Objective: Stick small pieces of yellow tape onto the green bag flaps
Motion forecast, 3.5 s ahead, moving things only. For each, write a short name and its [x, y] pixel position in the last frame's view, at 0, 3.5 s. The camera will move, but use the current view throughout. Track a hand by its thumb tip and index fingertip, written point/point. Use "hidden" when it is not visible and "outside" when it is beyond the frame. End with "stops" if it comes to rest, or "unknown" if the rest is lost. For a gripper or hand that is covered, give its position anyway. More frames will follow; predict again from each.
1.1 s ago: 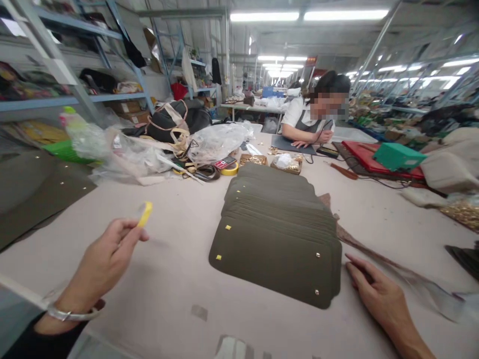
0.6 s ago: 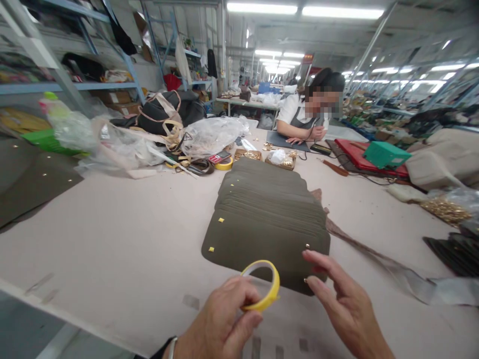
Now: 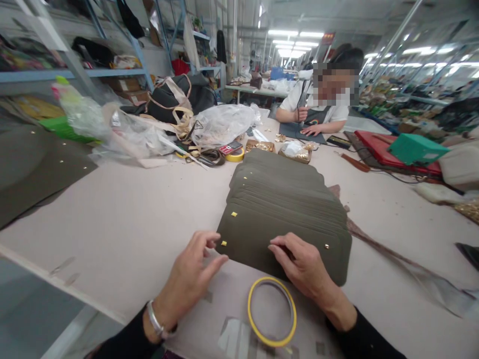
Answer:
left hand: [227, 261]/[223, 245] [347, 259]/[359, 259]
right hand: [275, 250]/[272, 251] [360, 250]/[341, 244]

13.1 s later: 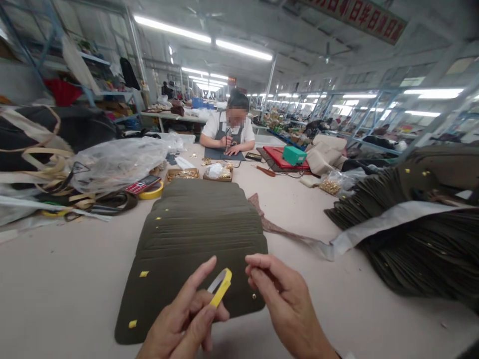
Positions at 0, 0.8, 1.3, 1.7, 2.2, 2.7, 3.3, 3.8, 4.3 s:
yellow tape roll: [218, 290] [216, 300] [219, 307] [227, 299] [219, 295] [219, 297] [218, 294] [218, 308] [219, 309]
small piece of yellow tape: hidden hidden hidden [257, 287] [253, 298] [253, 298] [253, 314] [252, 334] hidden
left hand: [205, 308]/[212, 264] [231, 324]/[237, 288] [237, 319]/[244, 313] [244, 319]/[250, 318] [235, 323]/[239, 323] [235, 328]/[239, 324] [234, 323]/[236, 328] [236, 324]/[239, 285] [236, 333]/[243, 321]
right hand: [257, 276]/[244, 269] [244, 317]/[235, 320] [255, 317]/[248, 324] [259, 286]/[259, 292] [258, 299]/[256, 307] [260, 295]/[259, 282] [258, 296]/[254, 301] [257, 320]/[245, 313] [253, 326]/[244, 333]

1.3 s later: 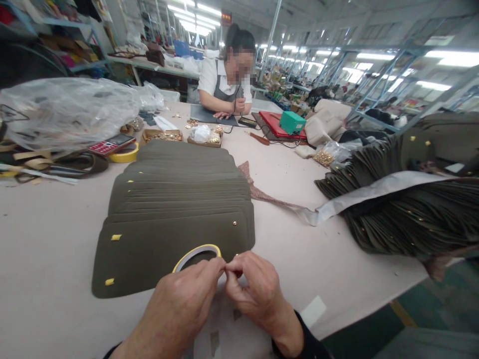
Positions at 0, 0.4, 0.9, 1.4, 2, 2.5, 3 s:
yellow tape roll: [198, 265] [206, 257] [203, 253] [203, 255] [201, 253] [195, 267] [198, 267]
small piece of yellow tape: hidden [240, 246] [236, 256] [236, 255] [233, 269] [230, 287] hidden
left hand: [216, 275]/[224, 269] [223, 275]/[229, 273] [217, 276]/[221, 275] [217, 279]/[222, 276] [215, 276]/[218, 279] [214, 280]/[218, 246] [214, 286]/[223, 276]
right hand: [235, 272]/[227, 278] [241, 245]/[242, 251] [241, 256]/[238, 263] [243, 253]/[243, 242] [241, 253]/[237, 257] [236, 275]/[224, 270] [232, 279]/[222, 286]

